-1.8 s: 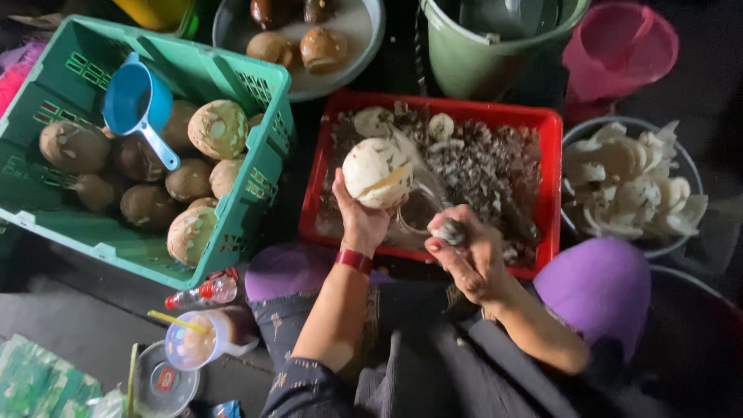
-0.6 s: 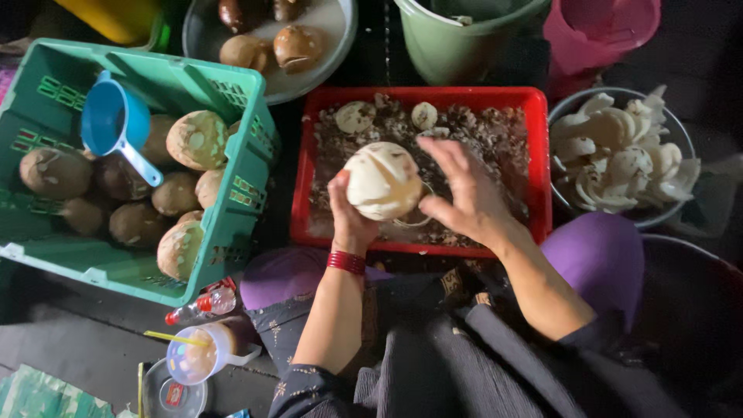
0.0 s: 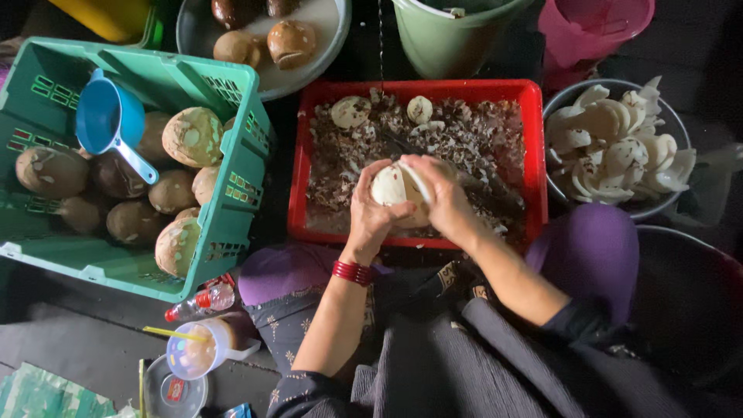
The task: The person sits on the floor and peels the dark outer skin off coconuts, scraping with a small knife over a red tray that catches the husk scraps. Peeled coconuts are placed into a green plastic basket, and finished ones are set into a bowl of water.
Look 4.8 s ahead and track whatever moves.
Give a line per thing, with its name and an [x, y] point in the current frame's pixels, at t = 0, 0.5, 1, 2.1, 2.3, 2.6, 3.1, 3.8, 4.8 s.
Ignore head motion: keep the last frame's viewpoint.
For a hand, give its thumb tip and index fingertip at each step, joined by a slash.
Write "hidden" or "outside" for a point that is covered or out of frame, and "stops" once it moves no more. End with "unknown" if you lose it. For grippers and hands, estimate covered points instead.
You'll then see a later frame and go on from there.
white peeled coconut: [402, 192] [403, 195] [408, 193] [365, 157] [354, 151] [294, 31] [304, 23] outside outside
left hand: [415, 207]/[389, 164] [402, 213]/[389, 165] [348, 209]/[365, 163] [338, 185]/[340, 142] [318, 182]/[333, 150] [283, 67]/[261, 40] [295, 43]/[282, 45] [316, 13]/outside [548, 214]/[527, 183]
right hand: [411, 198]/[400, 162] [426, 207]/[405, 163] [464, 193]/[451, 143] [406, 154]/[380, 126] [399, 132]/[372, 125] [321, 23]/outside [313, 4]/outside outside outside

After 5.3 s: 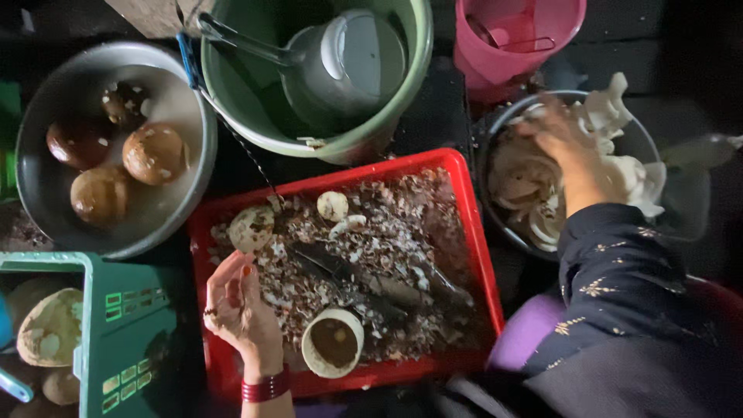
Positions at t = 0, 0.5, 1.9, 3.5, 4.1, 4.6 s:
white peeled coconut: [555, 142] [483, 133] hidden hidden hidden hidden
light brown coconut: [154, 153] [154, 153] [99, 114] [15, 97] [125, 212] [200, 306]
large dark-bladed knife: [360, 276] [360, 276] hidden hidden hidden [345, 235]
left hand: [250, 270]/[241, 261] [141, 241]/[129, 229] [130, 250]/[129, 238] [148, 245]/[143, 232] [91, 287]/[89, 250] [201, 348]/[146, 290]
right hand: [525, 125]/[532, 79] [456, 135]/[486, 139] [27, 131]/[53, 97] outside [96, 203]/[107, 213] [308, 250]/[300, 247]

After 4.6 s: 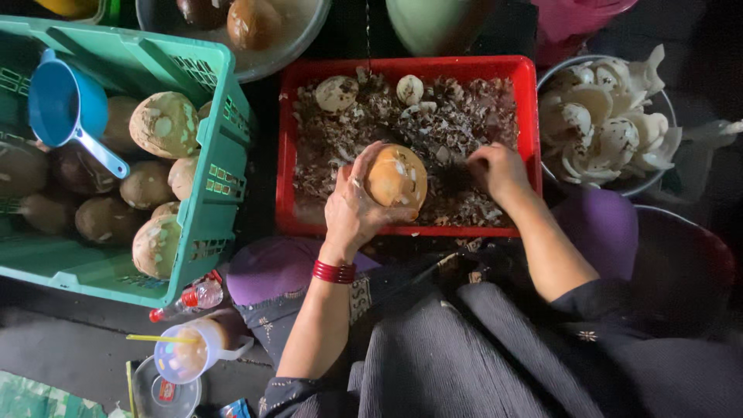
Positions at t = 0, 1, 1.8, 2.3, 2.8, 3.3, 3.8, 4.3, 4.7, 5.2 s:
large dark-bladed knife: [467, 174] [446, 119] [425, 165] [390, 135] [361, 142] [439, 134] [406, 192] [413, 167] [409, 158] [410, 166]
left hand: [412, 215]/[375, 138] [406, 193]/[378, 145] [412, 181]/[397, 149] [332, 150]/[319, 150] [309, 150]/[291, 145] [420, 186]/[382, 135] [410, 205]/[375, 141] [422, 212]/[380, 145] [417, 214]/[384, 141] [419, 209]/[386, 139]
right hand: [476, 163]/[470, 158] [449, 164]/[435, 143] [440, 179]/[427, 175] [532, 119]/[521, 141] [539, 114]/[545, 127] [446, 170]/[432, 131] [411, 212]/[416, 150] [414, 186]/[418, 145] [416, 179]/[419, 142] [412, 186]/[423, 142]

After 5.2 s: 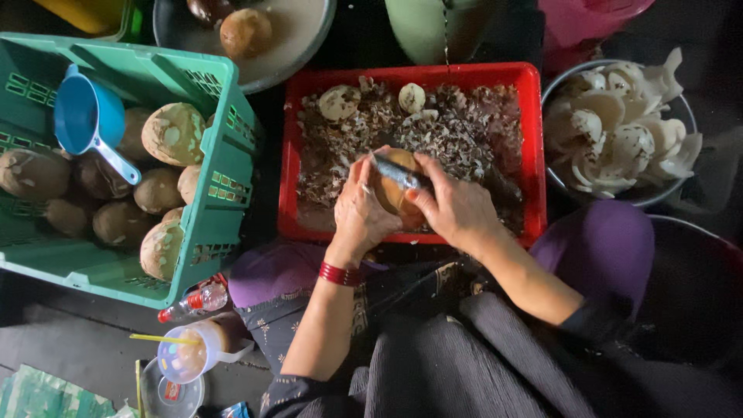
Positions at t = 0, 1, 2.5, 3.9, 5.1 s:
large dark-bladed knife: [406, 176] [394, 180] [462, 173] [438, 169] [450, 119]
left hand: [415, 219]/[382, 149] [379, 184]/[373, 146] [415, 216]/[376, 165] [423, 215]/[373, 154] [419, 218]/[373, 158]
right hand: [408, 196]/[420, 152] [400, 189]/[418, 151] [452, 142]/[435, 147] [413, 165]/[427, 151] [461, 143]/[465, 108]

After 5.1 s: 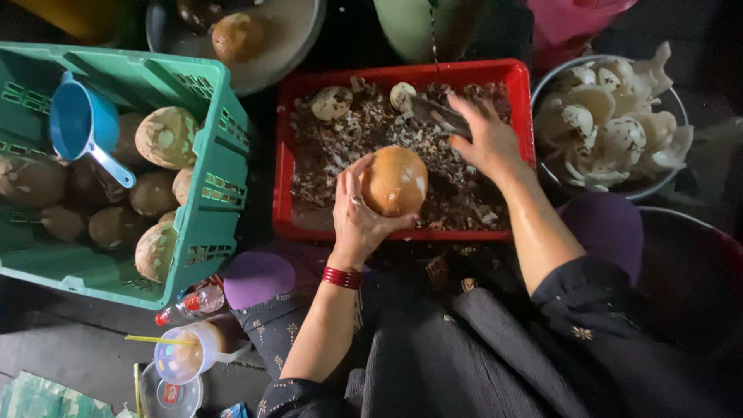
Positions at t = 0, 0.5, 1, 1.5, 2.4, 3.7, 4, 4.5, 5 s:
large dark-bladed knife: [441, 116] [423, 107] stops
small metal peeling knife: hidden [448, 187] [419, 123] [398, 140] [381, 143] [413, 139] [407, 129] [401, 141] [390, 140]
left hand: [414, 214]/[367, 156] [411, 220]/[364, 147] [414, 209]/[360, 146] [420, 206]/[362, 145] [400, 203]/[373, 151] [412, 206]/[385, 142] [414, 202]/[381, 145] [405, 184]/[381, 134] [413, 191]/[388, 133]
right hand: [455, 140]/[457, 105] [425, 196]/[434, 168] [450, 158]/[440, 145] [412, 164]/[411, 142] [387, 163]/[385, 169] [417, 156]/[413, 157] [400, 153]/[393, 153] [394, 159]/[392, 147] [400, 165]/[398, 155]

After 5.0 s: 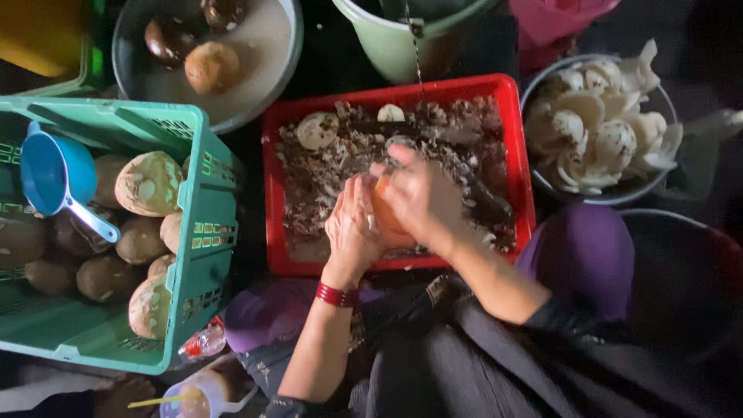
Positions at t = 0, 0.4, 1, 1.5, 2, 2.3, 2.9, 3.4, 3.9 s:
small metal peeling knife: [381, 171] [379, 172] [375, 174] [409, 164] [381, 179] [369, 214] [383, 183] [389, 157] [419, 177]
left hand: [408, 224]/[378, 171] [396, 213]/[370, 169] [395, 221]/[367, 178] [409, 231]/[382, 175] [403, 225]/[376, 174] [398, 219]/[373, 173] [406, 227]/[376, 174] [399, 225]/[377, 178] [403, 251]/[378, 179]
right hand: [392, 195]/[390, 184] [399, 204]/[396, 197] [387, 186]/[387, 188] [395, 182]/[395, 184] [390, 193]/[383, 178] [387, 209]/[383, 192] [394, 188]/[392, 181] [391, 175]/[389, 183] [401, 170]/[396, 172]

